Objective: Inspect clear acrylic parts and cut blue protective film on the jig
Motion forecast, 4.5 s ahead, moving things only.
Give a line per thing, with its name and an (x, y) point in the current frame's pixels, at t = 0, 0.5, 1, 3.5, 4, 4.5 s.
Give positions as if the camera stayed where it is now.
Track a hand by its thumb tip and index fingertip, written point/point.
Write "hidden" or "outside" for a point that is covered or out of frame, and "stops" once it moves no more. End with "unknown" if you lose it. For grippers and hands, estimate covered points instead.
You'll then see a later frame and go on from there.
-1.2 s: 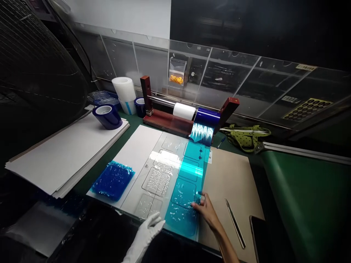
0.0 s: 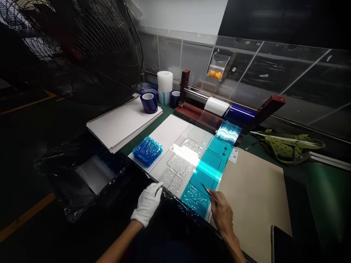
metal craft knife: (211, 194) (182, 176) (191, 186) (243, 230) (239, 230) (198, 176)
blue film-covered acrylic square: (171, 180) (171, 180) (171, 180) (207, 163) (204, 179) (204, 179)
left hand: (161, 189)/(164, 187) (155, 175)/(164, 170) (156, 191)/(161, 173) (211, 164)/(208, 160) (199, 153)/(197, 148) (174, 155)/(173, 150)
right hand: (213, 196)/(209, 192) (175, 169)/(173, 171) (190, 179)/(186, 182) (254, 233)/(248, 227) (250, 225)/(243, 218) (198, 163)/(195, 165)

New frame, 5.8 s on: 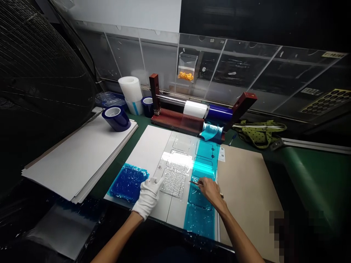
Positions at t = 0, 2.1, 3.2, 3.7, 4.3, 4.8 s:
metal craft knife: (204, 188) (210, 179) (251, 233) (213, 209) (231, 218) (208, 201)
clear film-covered acrylic square: (173, 182) (173, 183) (204, 159) (203, 167) stops
left hand: (156, 187)/(162, 178) (164, 185)/(168, 183) (207, 150)/(203, 144) (189, 227)/(192, 210) (186, 234)/(182, 247) (193, 239)/(187, 250)
right hand: (200, 184)/(198, 186) (204, 174)/(202, 175) (249, 231)/(244, 231) (205, 203)/(202, 208) (223, 212)/(221, 217) (211, 203)/(208, 201)

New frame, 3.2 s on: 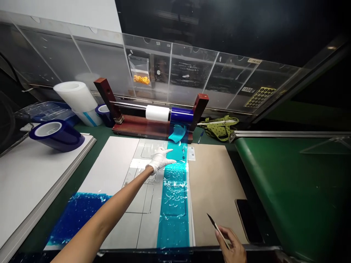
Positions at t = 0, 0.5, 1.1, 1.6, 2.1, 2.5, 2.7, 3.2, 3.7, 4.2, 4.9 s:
metal craft knife: (218, 230) (185, 216) (203, 219) (179, 210) (175, 206) (187, 206) (191, 205) (190, 187) (193, 183) (204, 208) (203, 221)
blue film-covered acrylic square: (173, 233) (173, 233) (174, 235) (174, 234) (147, 255) (78, 216) (80, 217) stops
clear film-covered acrylic square: (176, 162) (176, 173) stops
left hand: (172, 155)/(169, 149) (162, 246)/(164, 224) (156, 257)/outside (165, 260)/outside outside (34, 246)/(42, 245) (44, 238)/(27, 241) (170, 208)/(164, 193) (169, 206)/(164, 192) (186, 232)/(172, 193) (190, 215)/(186, 192)
right hand: (215, 229)/(214, 229) (176, 212)/(175, 218) (194, 215)/(194, 221) (182, 210)/(180, 209) (177, 207)/(174, 205) (188, 209)/(186, 205) (191, 208)/(191, 203) (183, 185)/(182, 187) (187, 181)/(186, 186) (200, 203)/(198, 204) (191, 209)/(196, 215)

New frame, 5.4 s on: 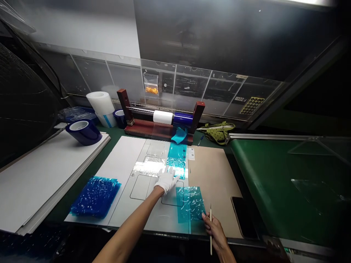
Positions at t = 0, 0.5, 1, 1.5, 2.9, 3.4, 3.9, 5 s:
metal craft knife: (211, 228) (185, 208) (178, 198) (168, 181) (218, 208) stops
blue film-covered acrylic square: (190, 204) (121, 190) (100, 193) stops
clear acrylic plate: hidden hidden hidden hidden hidden (308, 194) (274, 165) hidden
left hand: (179, 178)/(178, 172) (106, 185)/(105, 184) (80, 187)/(75, 185) (153, 175)/(153, 163) (139, 238)/(146, 211) unknown
right hand: (202, 212)/(204, 215) (177, 201)/(177, 199) (175, 189)/(174, 189) (168, 182)/(167, 183) (226, 202)/(223, 199) (350, 190)/(349, 190) (292, 159)/(278, 156) unknown

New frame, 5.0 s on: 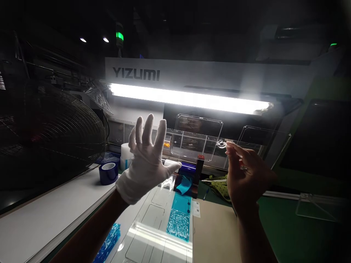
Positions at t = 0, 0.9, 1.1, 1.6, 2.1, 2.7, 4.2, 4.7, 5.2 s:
clear acrylic plate: (196, 138) (166, 139) (167, 139) (169, 170) (155, 246) (152, 251) (166, 256) (156, 236) (152, 254)
clear acrylic plate: (261, 146) (215, 134) (214, 134) (212, 186) outside outside outside (202, 241) (201, 233)
left hand: (182, 161)/(166, 121) (178, 158)/(164, 121) (178, 157)/(166, 122) (170, 186)/(172, 152) outside/(165, 215) outside/(164, 216) outside/(171, 224) (161, 259)/(155, 220) outside/(156, 231)
right hand: (228, 150)/(227, 144) (207, 182)/(211, 174) (214, 185)/(219, 178) (230, 210)/(234, 200) outside/(212, 235) outside/(200, 236) outside/(205, 236) (199, 252)/(205, 216) (212, 248)/(214, 246)

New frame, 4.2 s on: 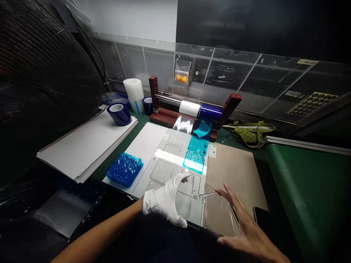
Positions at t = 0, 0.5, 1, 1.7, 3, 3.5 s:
metal craft knife: (233, 212) (233, 212) (233, 212) (250, 255) outside (262, 254)
clear acrylic plate: (184, 199) (172, 176) (170, 189) (230, 251) outside (246, 258)
clear acrylic plate: (218, 212) (218, 179) (213, 169) stops
left hand: (183, 224)/(189, 172) (178, 193)/(170, 162) (173, 207)/(173, 172) outside/(233, 207) outside/(271, 232) outside/(244, 215)
right hand: (221, 237)/(230, 186) (214, 189)/(226, 163) (224, 182)/(226, 180) outside outside (257, 238)/(252, 233)

